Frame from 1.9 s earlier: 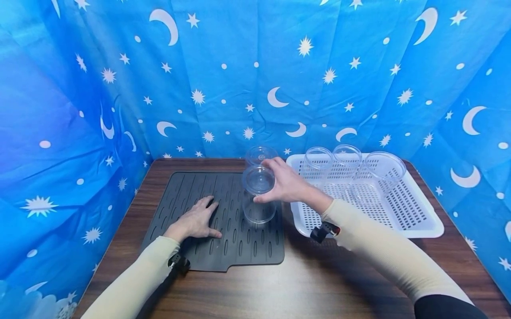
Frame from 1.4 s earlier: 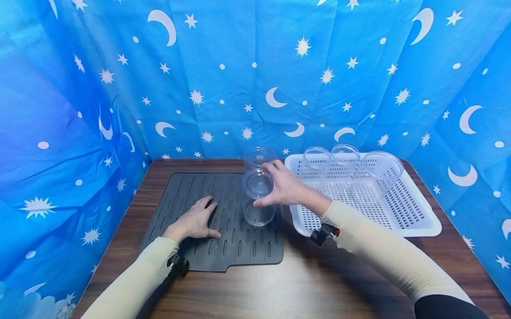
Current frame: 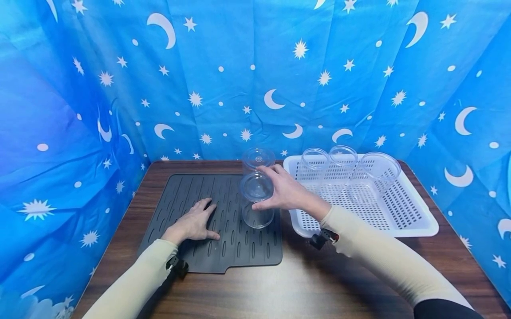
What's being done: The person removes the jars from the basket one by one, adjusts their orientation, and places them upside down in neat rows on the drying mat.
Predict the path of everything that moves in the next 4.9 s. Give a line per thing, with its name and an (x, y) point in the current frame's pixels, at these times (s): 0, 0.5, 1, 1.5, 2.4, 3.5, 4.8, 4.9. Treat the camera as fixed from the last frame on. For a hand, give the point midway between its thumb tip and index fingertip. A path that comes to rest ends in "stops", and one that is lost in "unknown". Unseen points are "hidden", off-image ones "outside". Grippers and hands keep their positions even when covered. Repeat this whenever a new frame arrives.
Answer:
right hand: (259, 187) (275, 170) (307, 149) (329, 146) (350, 147) (348, 161) (340, 170) (341, 170)

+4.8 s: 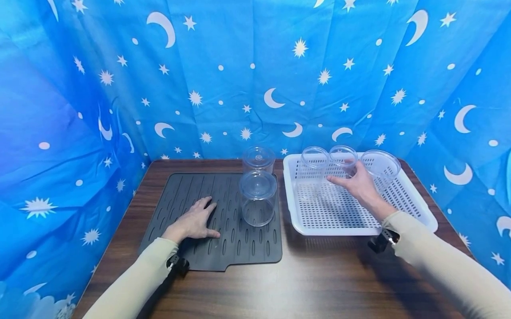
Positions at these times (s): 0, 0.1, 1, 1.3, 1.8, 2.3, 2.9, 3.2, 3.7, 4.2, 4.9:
tall narrow clear plastic jar: (339, 173) (339, 173) (340, 168) (344, 163) (349, 151) (343, 140) (315, 139) (302, 143) (285, 154) (279, 159) (274, 163)
right hand: (340, 168) (341, 168) (344, 163) (348, 159) (351, 146) (340, 137) (312, 138) (297, 144) (279, 156) (270, 162) (263, 166)

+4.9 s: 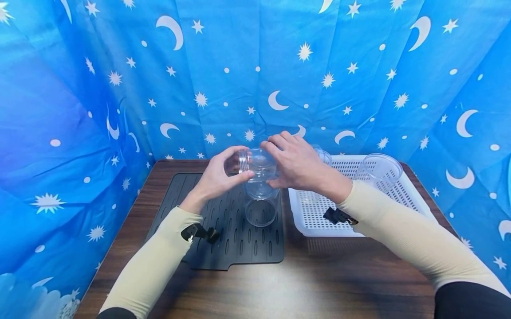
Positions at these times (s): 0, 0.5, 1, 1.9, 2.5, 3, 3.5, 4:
tall narrow clear plastic jar: (278, 163) (278, 161) (276, 160) (273, 156) (276, 158) (276, 158) (278, 157) (288, 153)
left hand: (256, 161) (255, 162) (252, 160) (247, 158) (249, 159) (250, 160) (249, 162) (239, 172)
right hand: (268, 166) (270, 160) (295, 137) (321, 139) (315, 148) (313, 151) (313, 147) (326, 136)

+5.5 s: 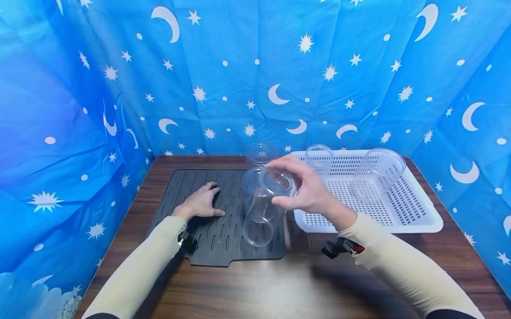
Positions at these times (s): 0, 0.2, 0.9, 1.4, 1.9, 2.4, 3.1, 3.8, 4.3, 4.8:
tall narrow clear plastic jar: (267, 207) (265, 213) (260, 224) stops
right hand: (272, 184) (264, 195) (255, 211) (253, 213) (254, 213) (256, 210) (300, 166) (365, 142) (383, 145) (389, 153)

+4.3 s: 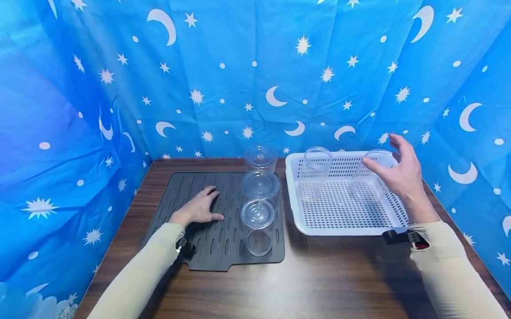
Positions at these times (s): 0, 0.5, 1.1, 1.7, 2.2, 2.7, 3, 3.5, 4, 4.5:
large wide clear plastic jar: (375, 177) (375, 177) (375, 177) (375, 177) (377, 177) (377, 177) (376, 178) (377, 178) (381, 176) (382, 164)
right hand: (382, 147) (388, 154) (397, 159) (394, 167) (392, 170) (387, 174) (387, 174) (388, 174) (390, 169) (389, 156)

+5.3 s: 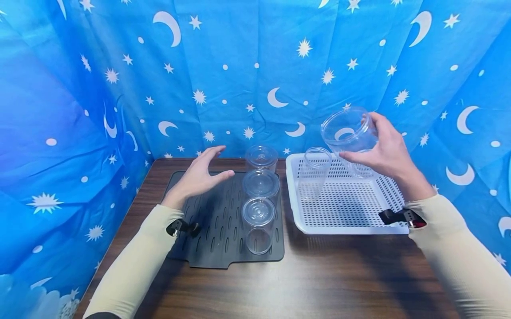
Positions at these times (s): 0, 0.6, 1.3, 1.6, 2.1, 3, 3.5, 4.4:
large wide clear plastic jar: (357, 142) (327, 137) (298, 144) (289, 148) (284, 153) (283, 156) (281, 158) (276, 155)
left hand: (234, 159) (241, 150) (253, 146) (257, 146) (260, 146) (261, 149) (259, 153) (249, 150)
right hand: (355, 136) (323, 134) (295, 143) (286, 149) (278, 154) (271, 159) (274, 161) (311, 135)

